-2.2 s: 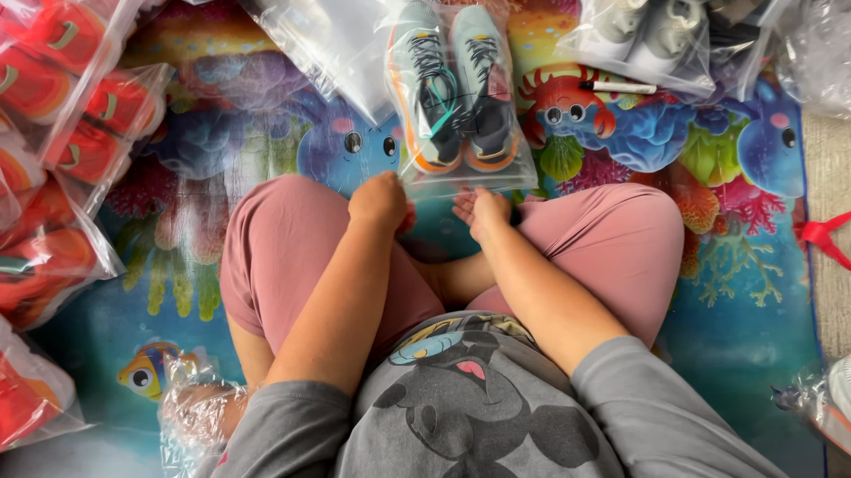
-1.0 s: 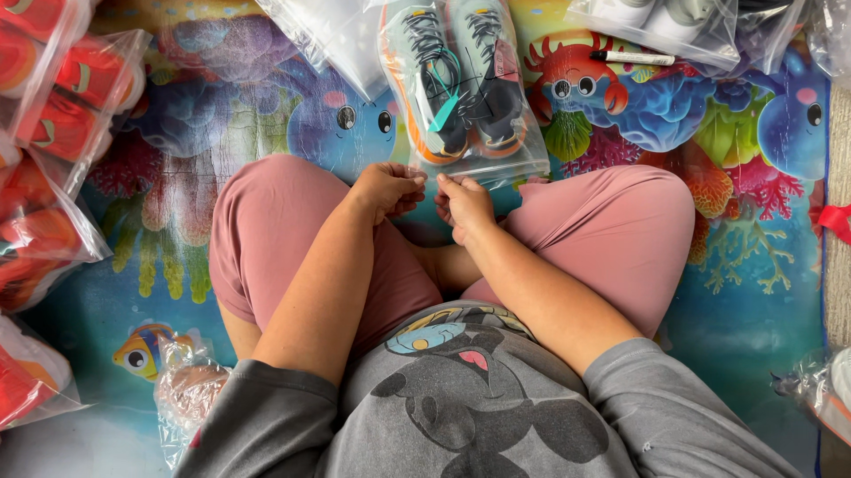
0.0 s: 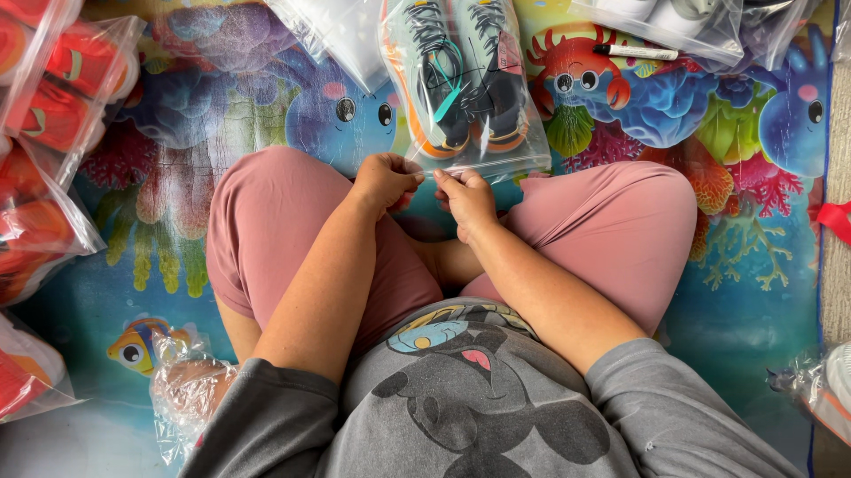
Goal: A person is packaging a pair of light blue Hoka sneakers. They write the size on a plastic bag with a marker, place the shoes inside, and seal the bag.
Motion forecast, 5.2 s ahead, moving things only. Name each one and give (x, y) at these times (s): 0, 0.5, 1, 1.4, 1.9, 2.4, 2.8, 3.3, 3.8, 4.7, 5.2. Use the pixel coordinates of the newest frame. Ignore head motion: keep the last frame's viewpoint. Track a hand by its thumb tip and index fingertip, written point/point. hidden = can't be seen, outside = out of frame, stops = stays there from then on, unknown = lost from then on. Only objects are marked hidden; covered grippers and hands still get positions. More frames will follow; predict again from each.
left hand: (426, 183)/(422, 183) (428, 180)/(425, 185) (423, 185)/(420, 190) (424, 179)/(423, 188) (416, 181)/(416, 188) (443, 156)/(425, 186) (430, 158)/(430, 172) (431, 155)/(427, 171) (432, 163)/(428, 182) (416, 172)/(421, 186) (425, 170)/(426, 181)
right hand: (433, 171)/(440, 180) (424, 170)/(420, 193) (427, 161)/(434, 174) (424, 165)/(430, 176) (439, 157)/(444, 167) (449, 155)/(451, 165) (446, 168)/(454, 181) (437, 153)/(442, 161) (437, 168)/(440, 181) (433, 169)/(439, 174) (421, 164)/(428, 168)

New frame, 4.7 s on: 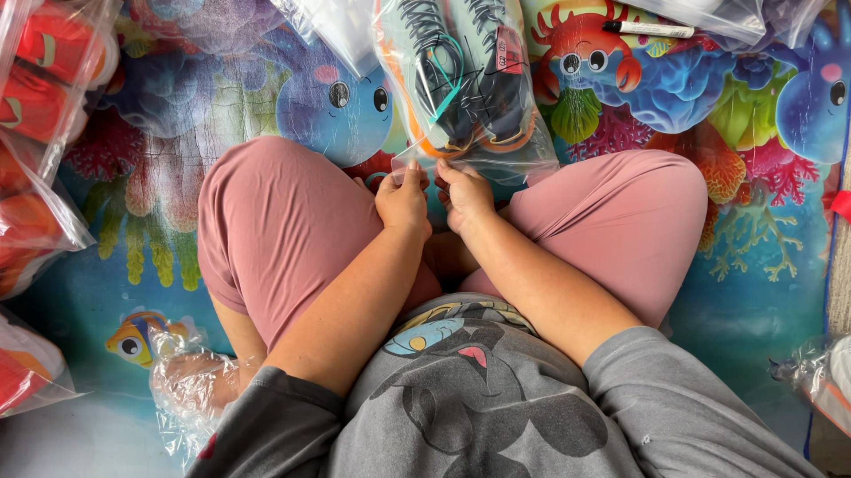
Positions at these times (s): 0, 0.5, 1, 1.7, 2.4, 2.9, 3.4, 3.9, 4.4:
clear zip bag with light blue sneakers: (455, 58) (454, 61) (452, 60) (457, 25) (456, 6) (453, 8) (447, 13) stops
left hand: (415, 162)/(419, 176) (423, 159)/(424, 171) (432, 148)/(424, 172) (434, 143)/(414, 137) (394, 75)/(399, 90) (449, 112)/(451, 119) (453, 111)/(438, 116) (450, 122)/(441, 130) (452, 124)/(452, 130)
right hand: (432, 158)/(438, 163) (419, 153)/(426, 157) (441, 151)/(439, 166) (561, 99)/(560, 119) (505, 113)/(523, 116) (487, 134)/(551, 101) (451, 116)/(436, 99) (456, 108)/(453, 104) (456, 111)/(454, 114)

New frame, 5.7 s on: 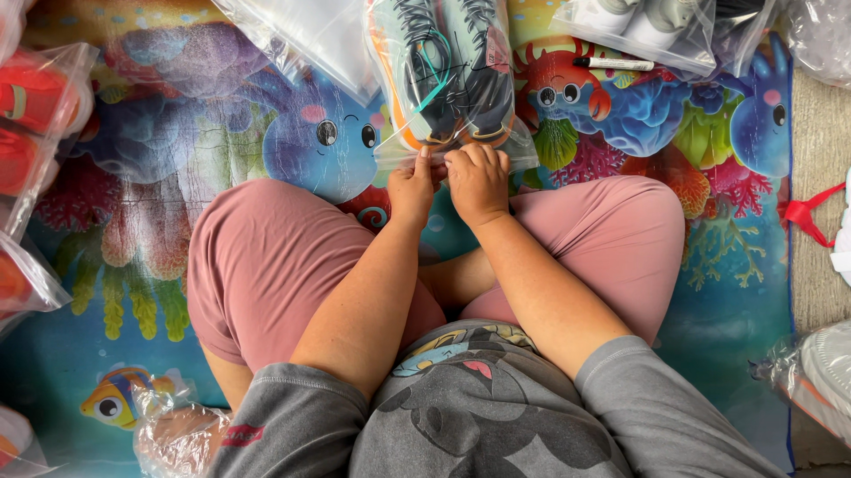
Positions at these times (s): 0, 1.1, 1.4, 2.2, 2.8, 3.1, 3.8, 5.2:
left hand: (430, 146)/(445, 166) (433, 157)/(433, 162) (436, 157)/(431, 166) (406, 158)/(421, 168) (451, 152)/(451, 164) (443, 157)/(441, 154) (434, 159)/(431, 156) (430, 161)/(433, 166)
right hand: (448, 161)/(449, 165) (435, 153)/(434, 162) (431, 155)/(433, 161) (461, 143)/(464, 154) (471, 161)/(465, 169) (481, 161)/(475, 171) (465, 151)/(473, 159) (464, 155)/(473, 161)

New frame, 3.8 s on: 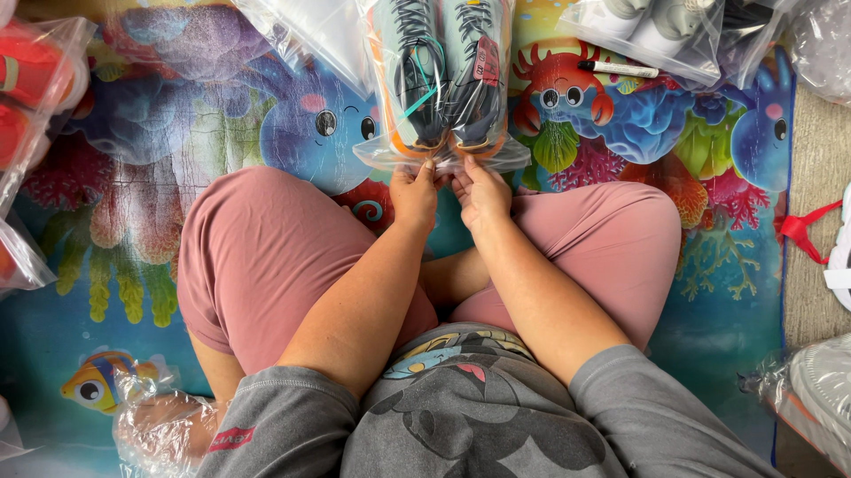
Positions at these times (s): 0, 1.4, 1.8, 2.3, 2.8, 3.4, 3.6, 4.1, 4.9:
left hand: (431, 154)/(429, 152) (428, 157)/(430, 162) (456, 157)/(448, 171) (454, 152)/(448, 164) (440, 152)/(442, 164) (440, 153)/(439, 161) (440, 159)/(438, 165) (441, 157)/(443, 166) (439, 160)/(435, 169)
right hand: (463, 148)/(471, 156) (463, 152)/(471, 159) (466, 153)/(475, 159) (461, 154)/(469, 159) (451, 156)/(467, 155) (450, 155)/(462, 153) (447, 161)/(464, 157) stops

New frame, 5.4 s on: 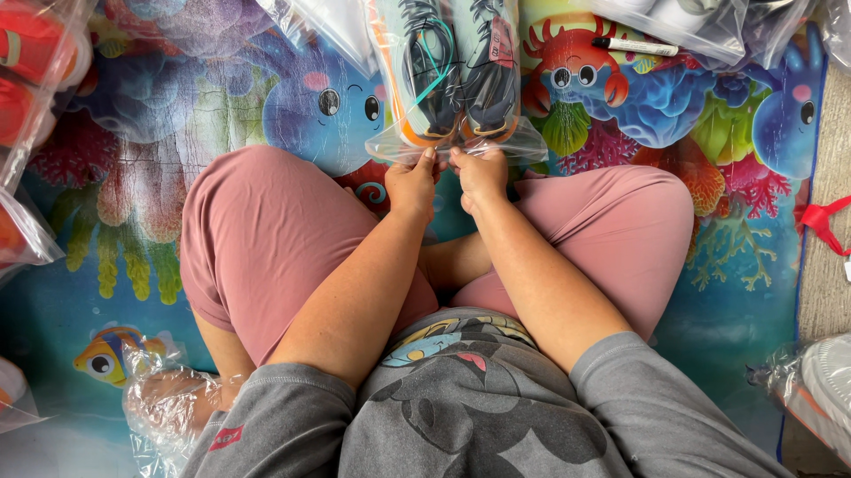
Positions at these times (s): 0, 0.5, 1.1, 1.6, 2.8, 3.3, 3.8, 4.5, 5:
left hand: (436, 145)/(439, 148) (438, 145)/(443, 154) (439, 141)/(441, 146) (426, 139)/(438, 148) (459, 141)/(453, 159) (457, 140)/(453, 149) (445, 140)/(438, 145) (468, 141)/(467, 150) (464, 140)/(462, 153)
right hand: (445, 143)/(458, 141) (443, 142)/(458, 145) (432, 139)/(452, 139) (465, 128)/(475, 138) (461, 142)/(467, 146) (458, 147)/(469, 146) (477, 140)/(487, 151) (469, 141)/(481, 143) (460, 165)/(465, 179)

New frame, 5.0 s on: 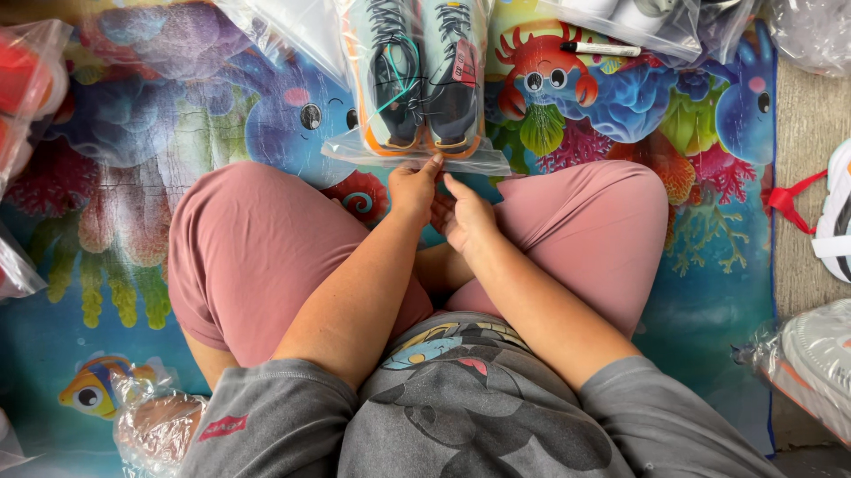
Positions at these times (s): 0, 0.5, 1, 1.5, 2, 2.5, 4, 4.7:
left hand: (442, 145)/(441, 158) (449, 156)/(444, 175) (442, 145)/(443, 164) (438, 142)/(439, 159) (433, 139)/(436, 148) (440, 142)/(435, 155) (431, 153)/(429, 164) (418, 144)/(420, 164)
right hand: (440, 170)/(446, 184) (461, 144)/(460, 156) (464, 150)/(459, 163) (481, 150)/(475, 161) (506, 147)/(492, 155) (511, 141)/(500, 144) (422, 150)/(427, 153) (421, 144)/(429, 150)

